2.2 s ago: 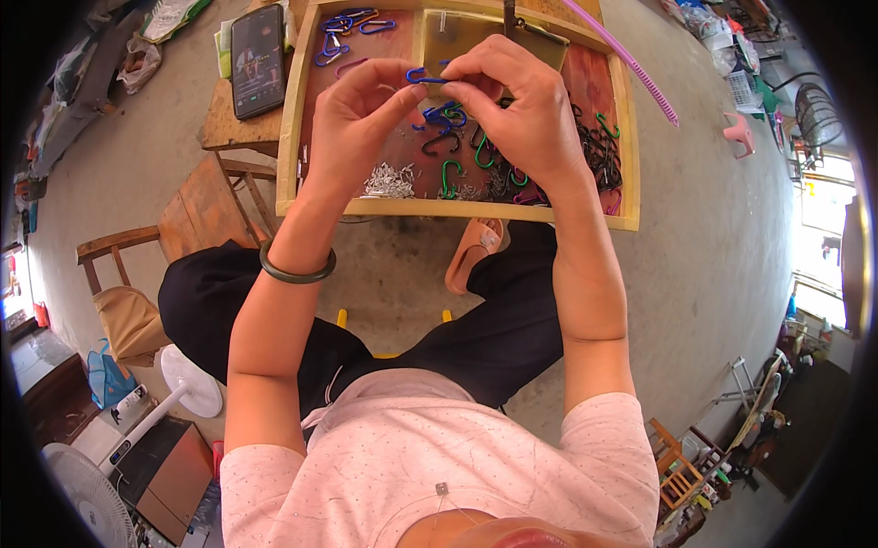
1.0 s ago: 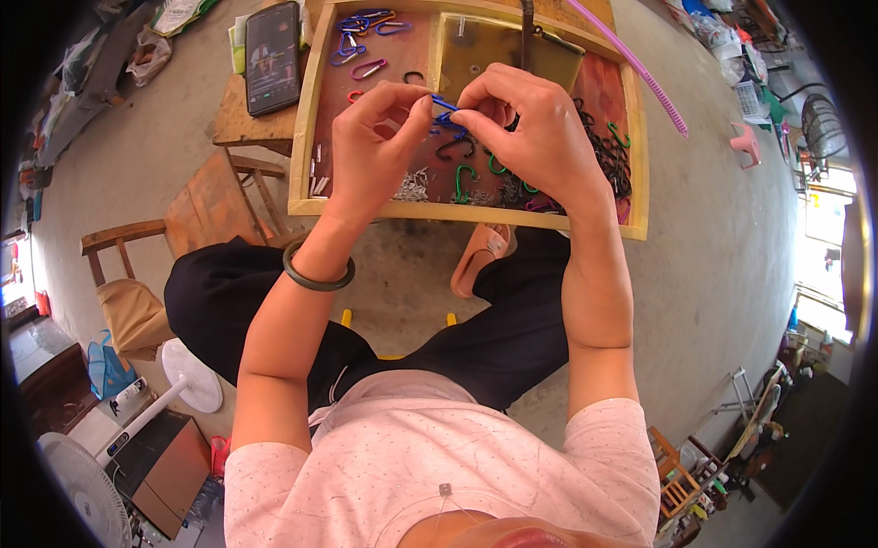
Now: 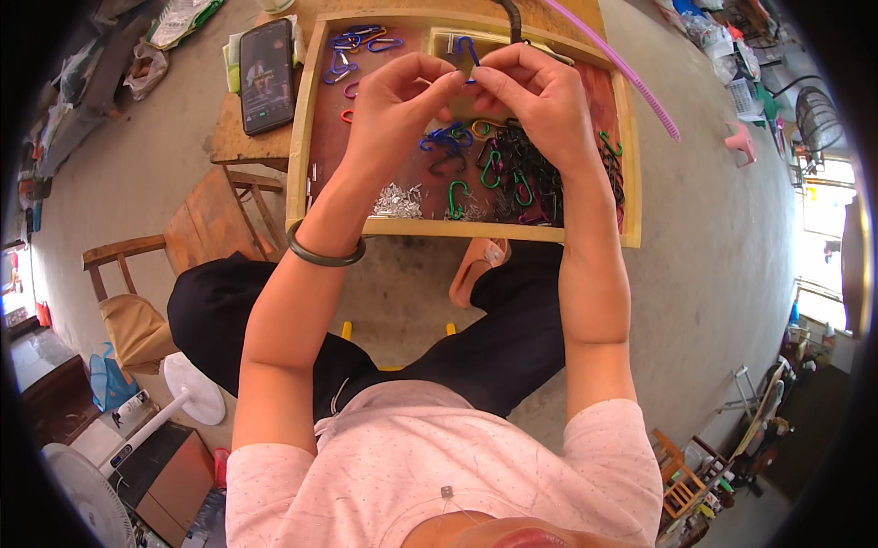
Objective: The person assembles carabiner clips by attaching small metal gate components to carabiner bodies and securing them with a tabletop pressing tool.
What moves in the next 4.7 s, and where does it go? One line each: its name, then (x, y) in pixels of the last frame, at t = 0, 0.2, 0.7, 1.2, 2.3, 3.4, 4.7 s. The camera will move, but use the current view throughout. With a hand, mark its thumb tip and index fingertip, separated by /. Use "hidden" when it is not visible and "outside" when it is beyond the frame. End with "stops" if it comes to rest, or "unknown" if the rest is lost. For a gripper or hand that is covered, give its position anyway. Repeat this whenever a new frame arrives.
blue carabiner body: (469, 58) (472, 45) (477, 54) (478, 43) (459, 40) hidden hidden
left hand: (460, 78)/(455, 80) (463, 65)/(455, 72) (466, 69)/(459, 76) (455, 56)/(453, 63) (453, 46)/(438, 51) (447, 61)/(430, 77) (448, 58)/(406, 20)
right hand: (475, 73)/(472, 68) (479, 64)/(481, 23) (482, 77)/(475, 25) (486, 55)/(484, 8) (459, 60)/(465, 12) (485, 20)/outside (465, 42)/outside

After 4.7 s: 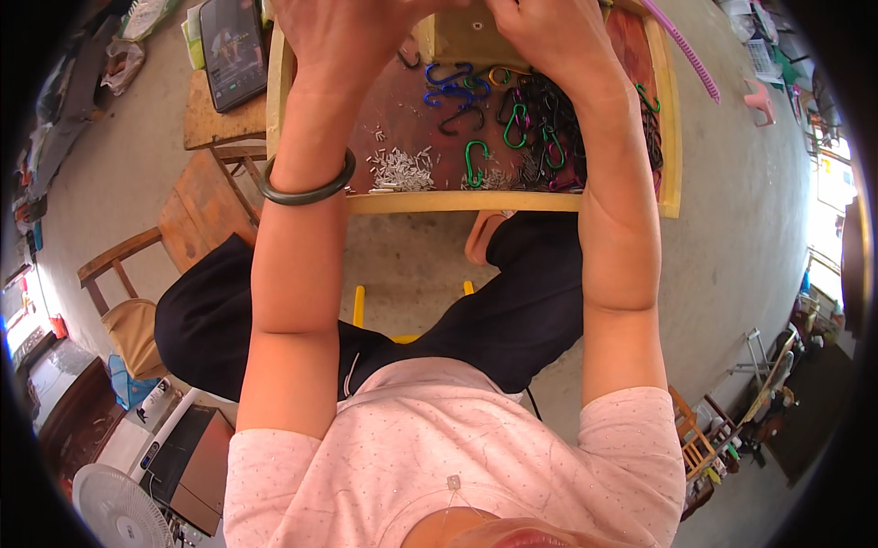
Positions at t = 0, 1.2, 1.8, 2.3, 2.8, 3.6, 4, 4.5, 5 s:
right hand: outside (431, 137)/(432, 135) (405, 133)/(398, 127) (402, 141)/(391, 136) outside outside outside outside outside

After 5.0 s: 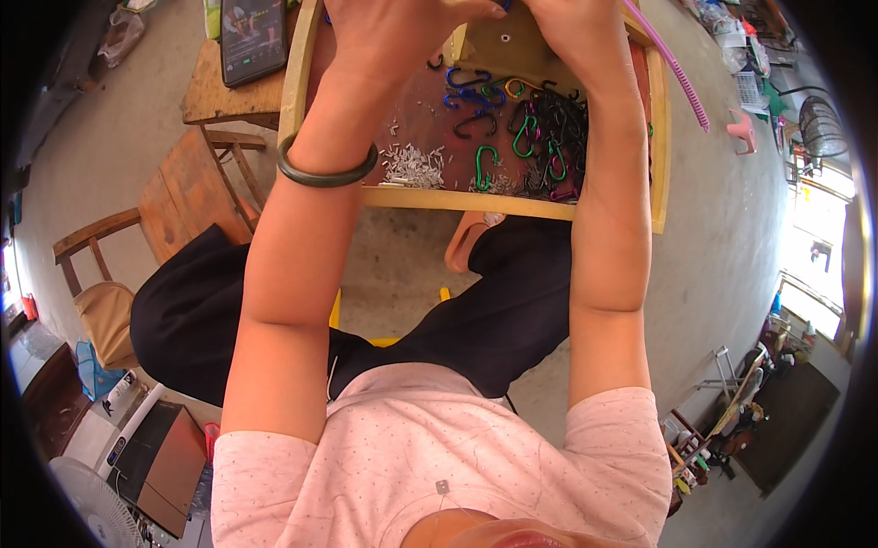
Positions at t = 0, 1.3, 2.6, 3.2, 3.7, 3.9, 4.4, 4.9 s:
small silver metal gate: hidden hidden hidden hidden (393, 94) (407, 104) (419, 103) (399, 106)
left hand: (487, 3)/outside (477, 8)/outside (272, 83)/(276, 71) (268, 106)/(271, 101) (367, 123)/(366, 100) (399, 118)/(392, 102) (409, 108)/(408, 95) (394, 120)/(394, 107)
right hand: outside outside (327, 161)/(324, 162) (336, 146)/(330, 146) (408, 85)/(393, 72) (417, 95)/(405, 82) (429, 95)/(424, 85) (522, 112)/(523, 106)

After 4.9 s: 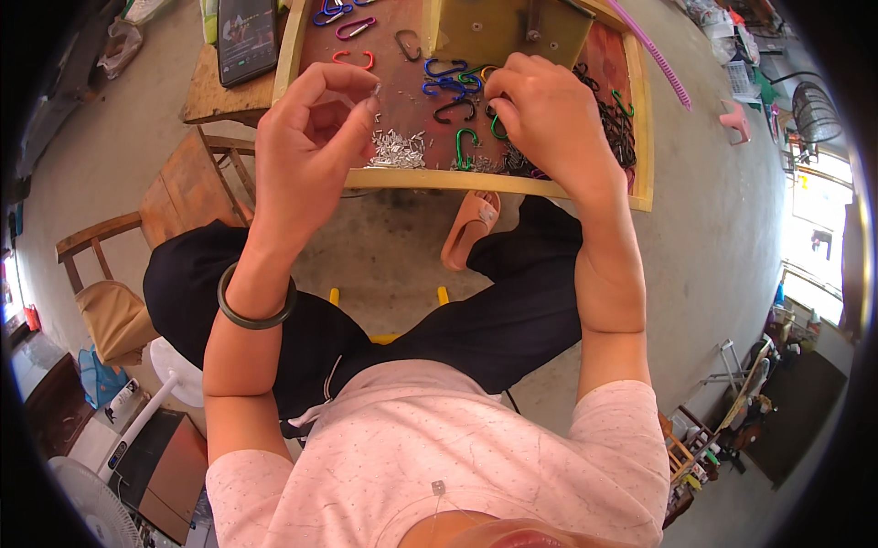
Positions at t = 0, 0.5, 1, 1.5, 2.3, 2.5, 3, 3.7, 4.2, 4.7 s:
small silver metal gate: (376, 90) (390, 96) (423, 117) (417, 113) hidden hidden hidden (417, 121) (420, 121) (422, 110)
left hand: (372, 103)/(372, 92) (386, 108)/(382, 99) (417, 127)/(419, 113) (416, 124)/(415, 112) (390, 105)/(388, 104) (388, 103)/(388, 104) (413, 121)/(409, 117) (418, 126)/(415, 114) (421, 126)/(418, 113) (412, 118)/(406, 109)
right hand: (498, 96)/(499, 91) (489, 101)/(484, 95) (461, 97)/(459, 86) (439, 115)/(432, 103) (489, 95)/(492, 91) (485, 99)/(490, 97) (479, 99)/(481, 92) (444, 117)/(450, 127) (445, 118)/(454, 127) (431, 110)/(421, 117)

